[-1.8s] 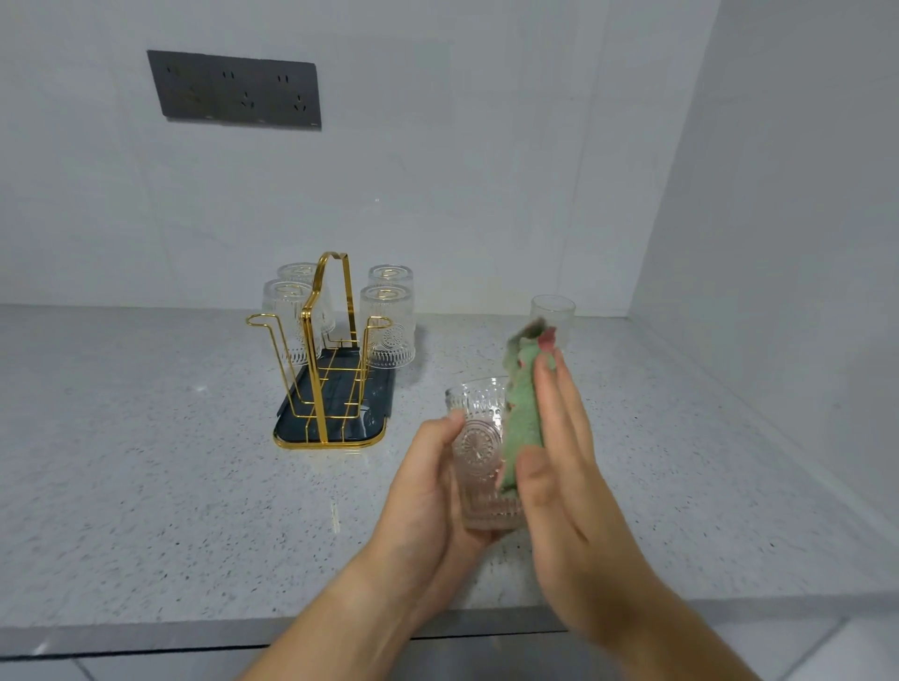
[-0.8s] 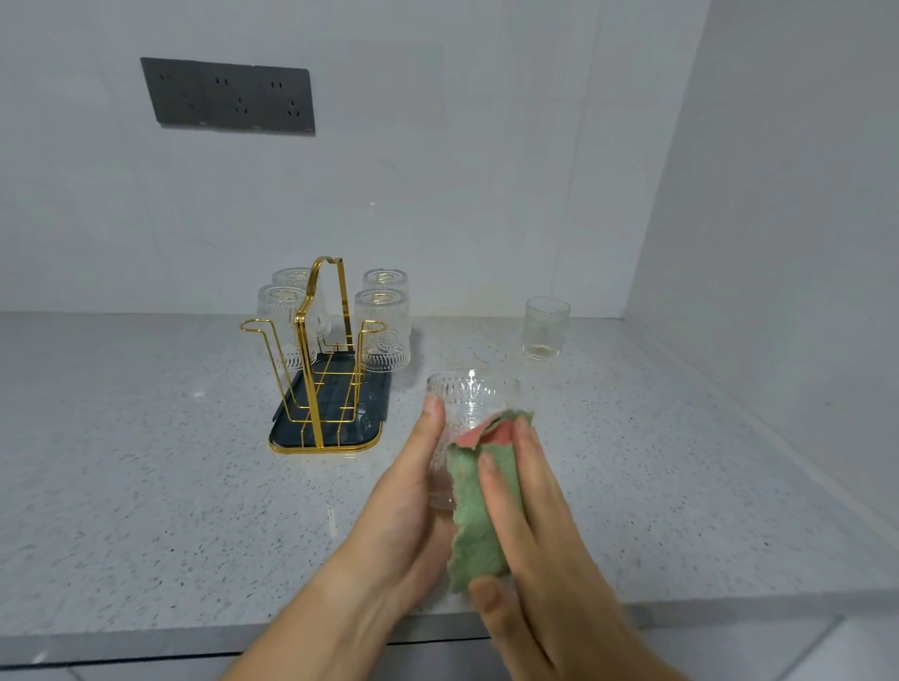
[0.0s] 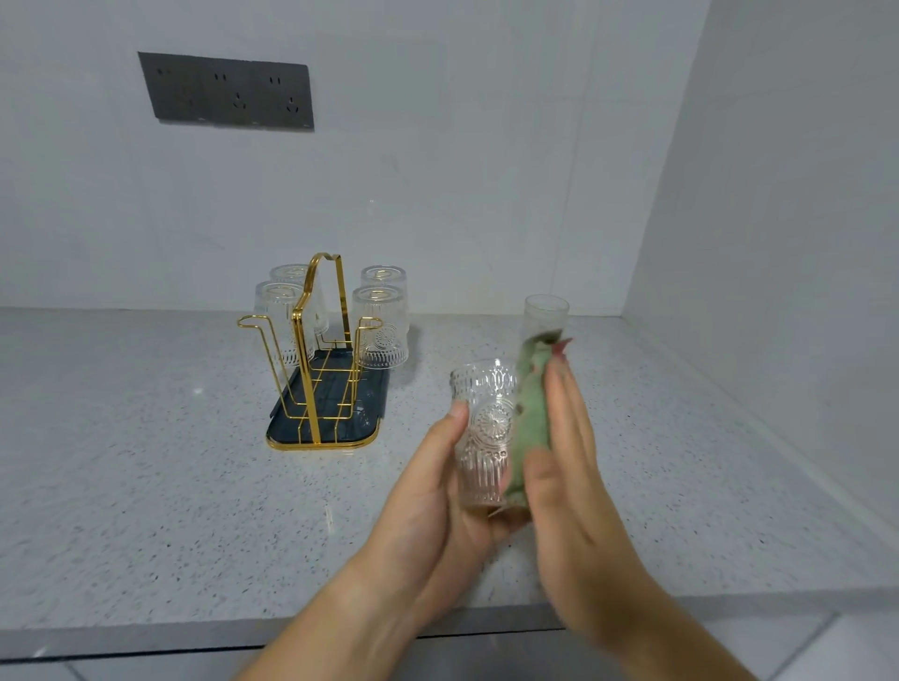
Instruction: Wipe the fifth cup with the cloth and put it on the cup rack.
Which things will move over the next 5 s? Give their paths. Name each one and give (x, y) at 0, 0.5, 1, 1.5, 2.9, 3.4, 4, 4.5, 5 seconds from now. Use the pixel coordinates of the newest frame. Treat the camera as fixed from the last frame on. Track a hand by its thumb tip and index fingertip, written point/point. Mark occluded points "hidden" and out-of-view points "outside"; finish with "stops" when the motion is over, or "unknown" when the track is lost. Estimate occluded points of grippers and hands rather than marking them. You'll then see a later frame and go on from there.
clear embossed glass cup: (486, 435) (472, 425) (502, 461) (503, 470) (509, 470) (507, 484) (512, 480) (516, 487) (508, 504)
green and pink cloth: (532, 410) (501, 455) (523, 391) (505, 477) (512, 491) (520, 486) (523, 483) (524, 503) (510, 524)
left hand: (466, 412)/(528, 410) (488, 422)/(511, 418) (503, 470)/(534, 442) (486, 445)/(497, 453) (506, 410)/(519, 455) (485, 444)/(480, 461) (490, 459)/(492, 457) (489, 446)/(535, 492) (483, 417)/(506, 514)
right hand: (537, 442)/(549, 357) (515, 502)/(521, 395) (564, 345)/(494, 359) (508, 593)/(466, 514) (491, 541)/(465, 509) (491, 495)/(466, 515) (516, 492)/(469, 482) (505, 540)/(470, 524) (492, 575)/(467, 542)

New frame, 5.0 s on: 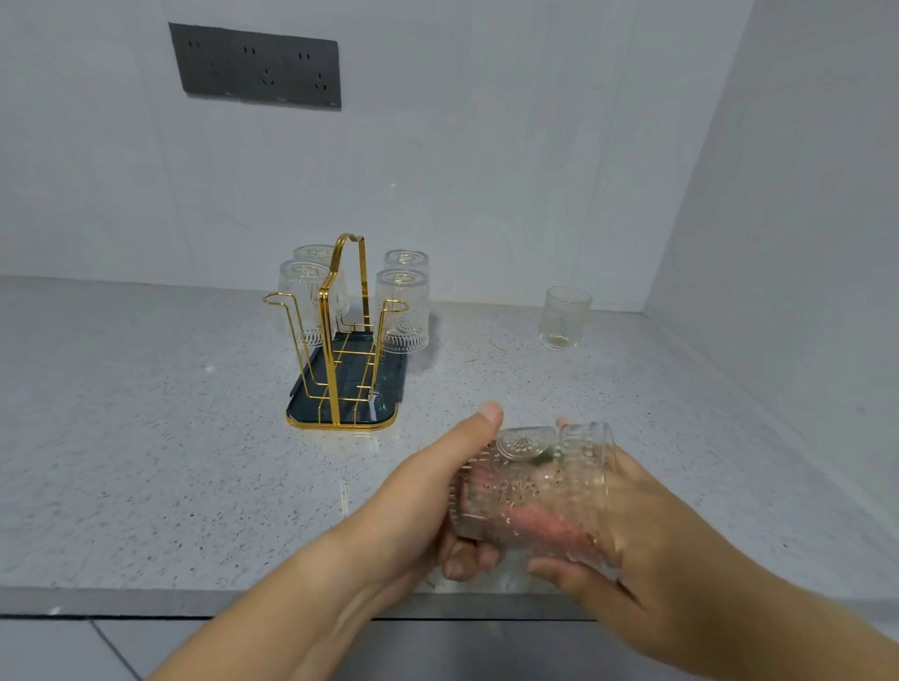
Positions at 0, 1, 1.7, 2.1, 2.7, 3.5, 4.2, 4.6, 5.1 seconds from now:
clear embossed glass cup: (538, 491) (533, 477) (538, 488) (501, 456) (495, 469) (510, 447) (513, 460) (510, 465) (499, 481)
green and pink cloth: (537, 513) (546, 481) (556, 484) (567, 443) (559, 454) (558, 429) (567, 449) (560, 446) (543, 464)
left hand: (515, 403)/(535, 502) (521, 446)/(509, 468) (523, 457)/(509, 487) (485, 422)/(482, 454) (494, 423)/(497, 464) (547, 467)/(500, 421) (545, 474)/(497, 448) (524, 430)/(550, 471) (489, 418)/(549, 499)
right hand: (518, 561)/(491, 528) (543, 480)/(496, 478) (531, 515)/(513, 497) (614, 435)/(567, 449) (566, 487)/(577, 408) (567, 400)/(513, 433) (579, 417)/(527, 442) (569, 436)/(552, 483) (560, 496)/(561, 524)

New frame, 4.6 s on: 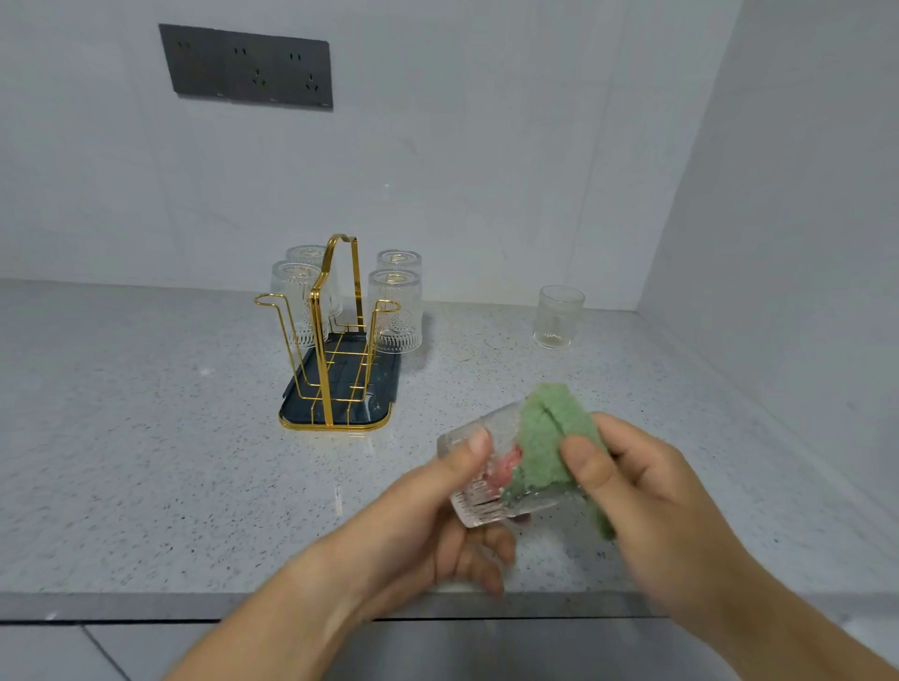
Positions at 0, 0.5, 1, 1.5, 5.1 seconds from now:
clear embossed glass cup: (500, 463) (490, 480) (500, 477) (521, 479) (464, 423)
green and pink cloth: (549, 444) (532, 462) (540, 453) (565, 452) (581, 414)
left hand: (513, 428)/(541, 469) (480, 416)/(540, 497) (510, 435)/(536, 487) (554, 494)/(505, 466) (510, 452)/(455, 401)
right hand: (558, 434)/(541, 480) (548, 493)/(551, 521) (564, 439)/(543, 488) (571, 414)/(538, 454) (569, 406)/(552, 434)

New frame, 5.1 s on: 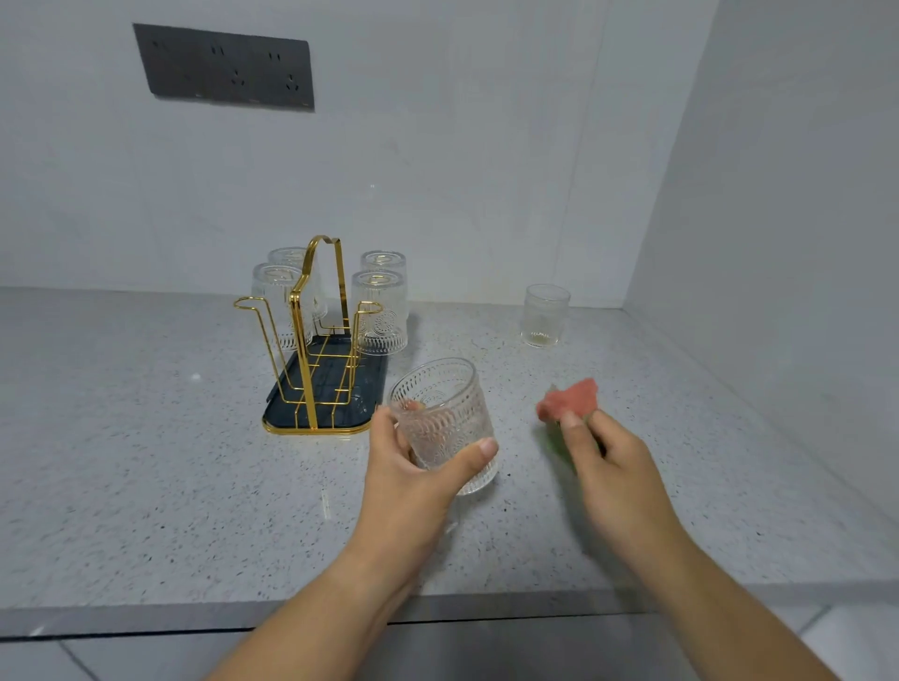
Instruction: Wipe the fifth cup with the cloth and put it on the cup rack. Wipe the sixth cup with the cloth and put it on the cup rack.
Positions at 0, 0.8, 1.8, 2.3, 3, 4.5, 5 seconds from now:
clear embossed glass cup: (447, 424) (438, 395) (256, 238) (265, 287) (273, 341) (258, 349) (258, 349)
green and pink cloth: (567, 411) (567, 474) stops
left hand: (494, 452)/(439, 402) (470, 427)/(435, 376) (241, 251)/(226, 207) (250, 302)/(231, 275) (260, 353)/(238, 322) (527, 342)/(498, 329) (548, 286)/(524, 304)
right hand: (552, 405)/(535, 433) (474, 415)/(429, 424) (204, 195)/(231, 164) (194, 257)/(229, 224) (207, 316)/(243, 275) (558, 338)/(573, 331) (537, 325)/(567, 301)

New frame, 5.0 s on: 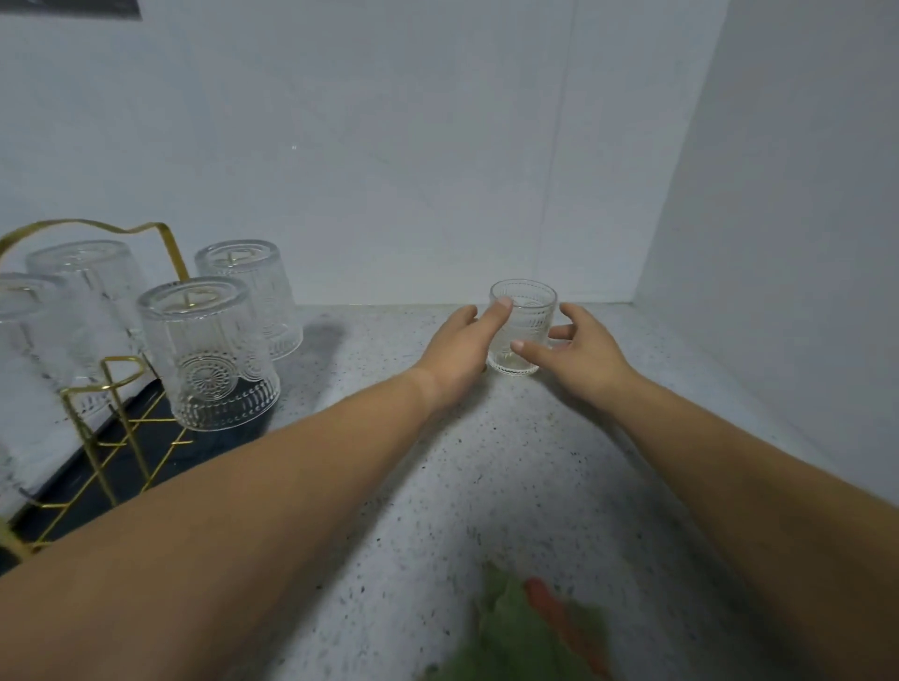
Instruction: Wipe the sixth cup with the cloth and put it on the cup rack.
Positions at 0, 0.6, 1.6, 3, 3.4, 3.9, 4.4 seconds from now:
clear embossed glass cup: (518, 326) (528, 331) (338, 542) (276, 601) (265, 676) outside (198, 677)
green and pink cloth: (527, 632) (527, 632) outside (348, 510) (406, 590) outside outside
left hand: (518, 290)/(489, 311) (490, 326)/(497, 298) (253, 579)/(346, 510) (120, 625)/(306, 549) outside/(296, 664) unknown
right hand: (509, 344)/(555, 303) (523, 333)/(529, 300) outside/(426, 671) unknown

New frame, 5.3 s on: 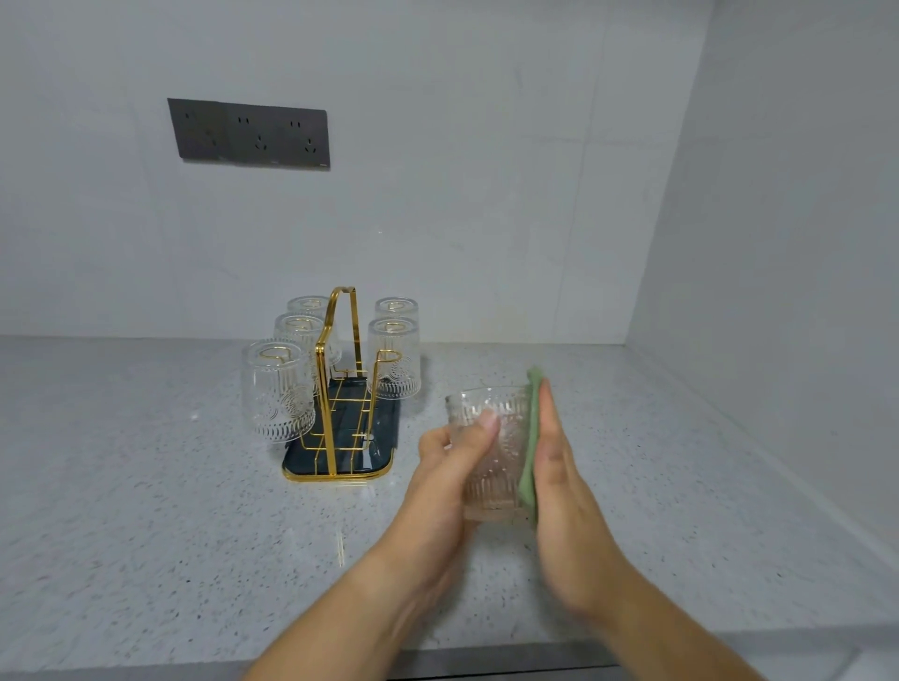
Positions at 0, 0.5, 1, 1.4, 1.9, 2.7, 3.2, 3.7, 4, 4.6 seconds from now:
clear embossed glass cup: (492, 454) (493, 461) (502, 466) (505, 462) (493, 466) (506, 463) (500, 460) (493, 469) (511, 486) (507, 505)
green and pink cloth: (531, 438) (534, 444) (540, 433) (547, 439) (538, 464) (548, 437) (544, 447) (526, 503) (559, 425) (574, 494)
left hand: (502, 418)/(493, 423) (488, 417)/(508, 430) (475, 410)/(521, 421) (480, 414)/(527, 422) (498, 430)/(521, 432) (488, 417)/(525, 423) (474, 416)/(526, 426) (511, 447)/(499, 446) (519, 463)/(541, 462) (514, 463)/(508, 466)
right hand: (550, 428)/(538, 369) (551, 430)/(536, 376) (561, 419)/(545, 368) (573, 411)/(541, 369) (550, 448)/(537, 390) (573, 426)/(550, 370) (556, 451)/(552, 382) (531, 515)/(544, 425) (613, 392)/(531, 362) (556, 533)/(520, 493)

